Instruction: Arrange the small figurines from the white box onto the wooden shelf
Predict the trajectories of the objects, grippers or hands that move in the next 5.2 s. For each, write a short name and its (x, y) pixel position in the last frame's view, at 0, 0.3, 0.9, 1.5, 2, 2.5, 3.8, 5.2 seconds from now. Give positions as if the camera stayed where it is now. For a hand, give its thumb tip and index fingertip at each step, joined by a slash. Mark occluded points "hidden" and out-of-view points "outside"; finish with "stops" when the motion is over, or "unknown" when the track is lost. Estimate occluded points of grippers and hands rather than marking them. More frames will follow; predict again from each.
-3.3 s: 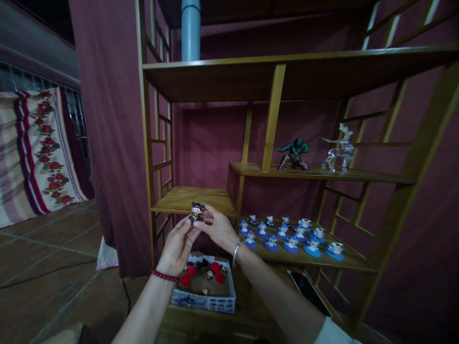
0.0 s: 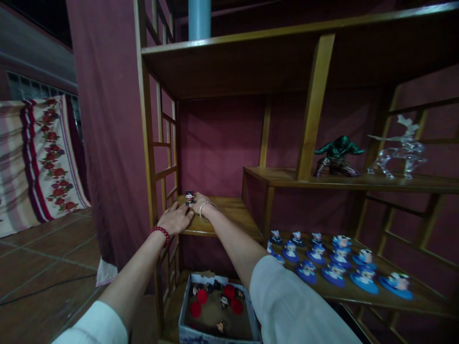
left hand: (195, 212)/(191, 207) (194, 212)/(191, 206) (188, 212)/(187, 211) (200, 243)/(198, 227) (215, 272)/(208, 247) (227, 327)/(225, 302) (221, 312)/(223, 308) (222, 312)/(224, 314)
right hand: (189, 207)/(191, 199) (191, 208)/(194, 197) (198, 212)/(197, 204) (202, 234)/(192, 230) (216, 267)/(204, 260) (229, 313)/(221, 314) (230, 298)/(227, 287) (226, 300)/(224, 293)

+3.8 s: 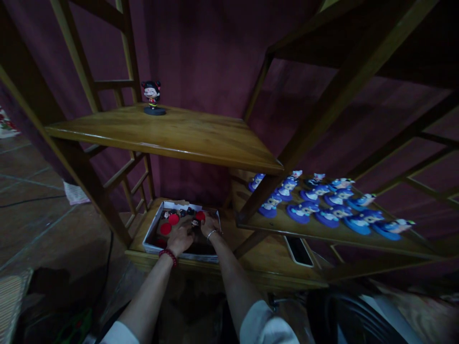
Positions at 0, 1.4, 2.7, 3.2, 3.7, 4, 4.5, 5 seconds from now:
black-haired figurine with hair buns: (195, 223) hidden hidden hidden hidden hidden hidden (183, 236)
red round base: (200, 216) (196, 221) hidden (190, 224) stops
left hand: (191, 234)/(194, 230) (192, 234)/(194, 234) (186, 230)/(191, 232) (185, 228)/(189, 229) (184, 227)/(187, 229) (185, 227)/(188, 228) (186, 228)/(186, 222) (179, 226)/(181, 223)
right hand: (203, 222)/(202, 214) (199, 223)/(197, 217) (195, 235)/(189, 234) (190, 233)/(188, 228) (194, 231)/(191, 219) (193, 228)/(190, 219) (193, 230)/(191, 225) (185, 238)/(180, 233)

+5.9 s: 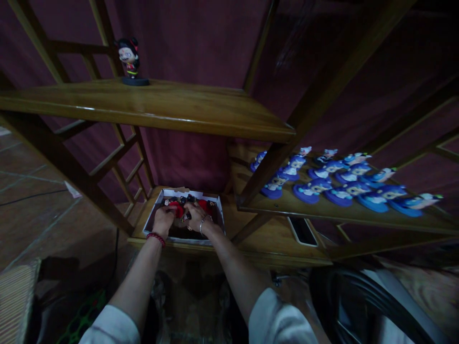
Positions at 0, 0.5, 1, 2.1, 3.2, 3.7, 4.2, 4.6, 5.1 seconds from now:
black-haired figurine with hair buns: (187, 216) (197, 204) (194, 202) (193, 197) stops
red round base: (175, 206) (180, 208) (185, 208) (180, 204) (183, 204) stops
left hand: (176, 211)/(178, 208) (176, 208)/(176, 205) (185, 207)/(184, 206) (177, 201)/(178, 202) (180, 203)/(180, 203) (180, 202)/(182, 201) (181, 202)/(182, 202) stops
right hand: (186, 223)/(184, 209) (192, 208)/(194, 201) (191, 205)/(190, 198) (194, 200)/(193, 190) (191, 200)/(190, 191) (190, 201)/(188, 191) stops

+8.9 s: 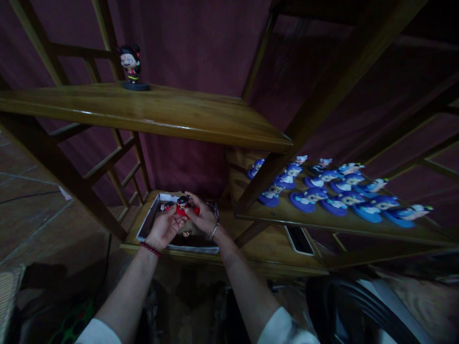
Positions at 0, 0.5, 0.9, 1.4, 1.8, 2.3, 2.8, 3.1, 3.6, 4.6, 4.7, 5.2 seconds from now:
black-haired figurine with hair buns: (183, 202) (185, 202) (186, 205) (188, 213) (185, 224) (177, 229) (174, 228) (171, 229) (164, 227) hidden hidden hidden
red round base: (180, 211) (183, 211) (184, 216) (186, 223) (184, 236) (176, 243) (171, 250) (168, 255) (159, 257) hidden hidden hidden
left hand: (177, 207)/(183, 206) (178, 206)/(184, 208) (181, 208)/(185, 210) (182, 218)/(186, 221) (178, 230)/(182, 230) (171, 233)/(178, 234) (164, 237)/(173, 240) (157, 237)/(170, 243) (146, 236)/(165, 238) unknown
right hand: (186, 211)/(184, 193) (182, 214)/(182, 199) (183, 219)/(184, 208) (183, 230)/(186, 219) (178, 246)/(183, 235) (170, 259)/(174, 239) (173, 243)/(170, 235) (168, 251)/(167, 235) (155, 260)/(165, 242) unknown

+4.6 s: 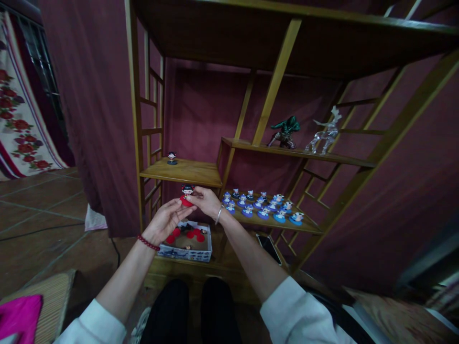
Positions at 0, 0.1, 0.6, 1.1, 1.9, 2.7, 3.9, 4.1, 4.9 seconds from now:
black-haired figurine with hair buns: (187, 192) (187, 191) (190, 177) (194, 166) (195, 163) (198, 163) (196, 163) (197, 161) (196, 178)
red round base: (186, 202) (187, 200) (188, 187) (192, 175) (193, 170) (195, 170) (194, 172) (193, 170) (188, 186)
left hand: (183, 203)/(184, 202) (183, 201)/(183, 201) (184, 189)/(185, 189) (189, 181)/(190, 178) (192, 174)/(191, 171) (188, 172)/(190, 169) (196, 174)/(191, 172) (195, 173)/(189, 169) (189, 190)/(186, 180)
right hand: (186, 198)/(187, 198) (186, 196)/(186, 195) (186, 184)/(186, 180) (191, 172)/(191, 167) (192, 168)/(192, 166) (193, 167)/(193, 164) (195, 166)/(195, 163) (195, 165)/(195, 162) (192, 183)/(195, 177)

